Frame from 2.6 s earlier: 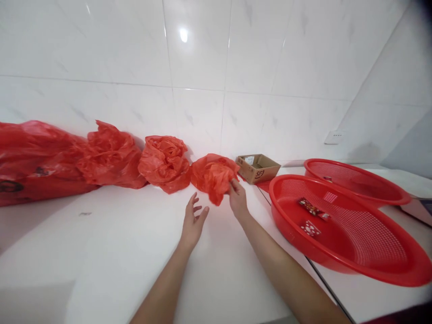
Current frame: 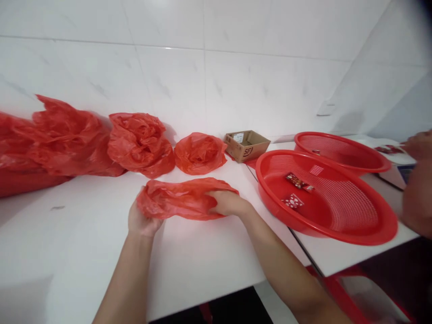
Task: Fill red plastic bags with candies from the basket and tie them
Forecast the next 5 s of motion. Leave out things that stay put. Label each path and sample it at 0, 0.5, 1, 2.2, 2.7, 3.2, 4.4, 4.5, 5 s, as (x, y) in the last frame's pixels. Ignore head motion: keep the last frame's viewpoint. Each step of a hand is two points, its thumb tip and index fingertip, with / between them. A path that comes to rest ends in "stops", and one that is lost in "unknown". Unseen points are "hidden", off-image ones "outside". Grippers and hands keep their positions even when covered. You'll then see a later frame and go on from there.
red plastic bag: (189, 198) (201, 190) (220, 259) (216, 258) (216, 259) (216, 252) (210, 253) stops
red and white candy packets: (293, 202) (293, 202) (290, 181) (214, 247) stops
dark red candy packets: (298, 182) hidden hidden (288, 187) (291, 185) (296, 182) (207, 248) stops
small candy packet: hidden hidden hidden hidden hidden hidden (287, 199) (286, 193) (234, 205)
left hand: (144, 186)/(151, 185) (190, 197)/(188, 190) (191, 207)/(197, 205) (194, 231)/(205, 211) (196, 226)/(207, 211) (192, 221)/(200, 200) (181, 218)/(193, 193) (181, 218)/(193, 193) (181, 217)/(191, 186)
right hand: (208, 210)/(205, 197) (282, 188)/(271, 178) (284, 187)/(287, 183) (373, 140)/(355, 154) unknown

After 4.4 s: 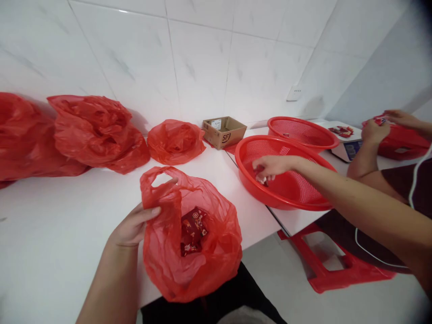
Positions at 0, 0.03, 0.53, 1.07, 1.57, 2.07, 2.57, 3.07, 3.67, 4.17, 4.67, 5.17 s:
red plastic bag: (192, 236) (192, 236) (194, 234) (193, 239) (190, 237) (194, 236) (189, 256) (162, 249) (112, 215) (127, 244) (121, 214) (150, 238)
red plastic basket: (286, 173) (286, 173) (286, 173) (289, 175) (276, 179) (287, 177) stops
small candy packet: (261, 178) (260, 173) (212, 188) hidden hidden hidden hidden hidden hidden hidden hidden hidden
left hand: (159, 208)/(171, 183) (159, 208)/(171, 182) (158, 207)/(167, 175) (155, 210)/(169, 181) (164, 207)/(174, 183) (159, 209)/(170, 180) (135, 227)/(143, 221) outside (10, 170)/(45, 115) (99, 143)/(107, 181) (114, 209)/(123, 209) (123, 190)/(140, 179)
right hand: (256, 172)/(259, 170) (254, 170)/(258, 167) (200, 199)/(203, 200) (263, 211)/(258, 185) (263, 210)/(250, 194) (251, 181)/(256, 179) (234, 259)/(230, 266) (216, 129)/(203, 131) (163, 103)/(158, 110) (111, 161)/(93, 145) (110, 150)/(95, 157) (150, 176)/(142, 182)

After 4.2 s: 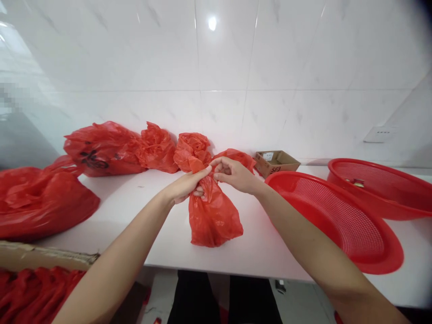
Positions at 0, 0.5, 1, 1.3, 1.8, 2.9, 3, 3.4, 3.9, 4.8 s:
red plastic bag: (213, 214) (213, 200) (216, 219) (210, 216) (205, 215) (211, 214) (210, 215) (211, 212) (211, 208) (211, 212)
left hand: (214, 167)/(211, 183) (210, 196)/(214, 198) (211, 189)/(219, 185) (196, 193)/(196, 200) (182, 205)/(184, 218) (203, 207)/(207, 198) (200, 207)/(205, 200) (194, 207)/(197, 205) (199, 201)/(200, 201) (205, 205)/(204, 198)
right hand: (215, 174)/(210, 166) (217, 170)/(209, 171) (222, 185)/(218, 187) (230, 184)/(226, 189) (233, 192)/(230, 197) (230, 205)/(222, 203) (230, 205)/(222, 203) (232, 204)/(225, 200) (230, 202)/(226, 197) (214, 203)/(214, 195)

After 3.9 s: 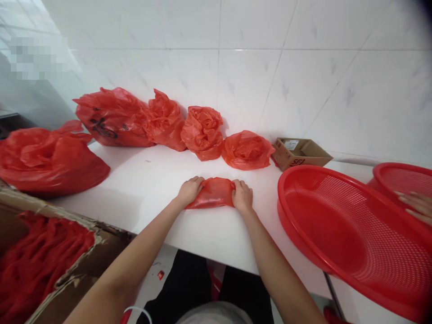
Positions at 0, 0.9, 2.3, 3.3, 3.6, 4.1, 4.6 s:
red plastic bag: (215, 193) (214, 198) (215, 199) (220, 204) (190, 181) (150, 163) (150, 163)
left hand: (202, 184)/(204, 184) (208, 190)/(208, 182) (207, 189)/(207, 186) (220, 195)/(221, 183) (189, 174)/(194, 174) (210, 179)/(214, 177) (219, 186)/(223, 186)
right hand: (236, 190)/(233, 184) (218, 190)/(219, 180) (222, 187)/(224, 181) unknown

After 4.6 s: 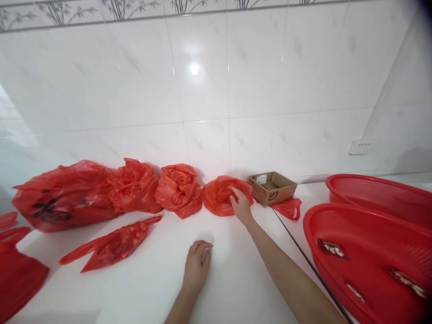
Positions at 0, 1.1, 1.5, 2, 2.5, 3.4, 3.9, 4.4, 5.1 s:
red plastic bag: hidden (258, 201) (245, 288) outside outside outside hidden hidden outside
crumpled red plastic bag: hidden (232, 205) (239, 229) (209, 241) (230, 244) (230, 205) (237, 196) (243, 203) (247, 203)
red bag of spare bags: (226, 195) (221, 190) (231, 202) (231, 202) (231, 202) (226, 193) (229, 186) stops
left hand: (208, 250)/(212, 248) (241, 207)/(239, 200) (229, 231)/(224, 221) (194, 235)/(193, 235) (229, 219)/(227, 219) (217, 230)/(214, 218) (265, 312)/(266, 302) unknown
right hand: (233, 197)/(232, 188) (291, 197)/(280, 188) (249, 310)/(248, 323) (269, 282)/(273, 296) (232, 249)/(227, 221) (236, 205)/(236, 200) (232, 199)/(241, 194) (241, 207)/(249, 190) (301, 300)/(296, 300)

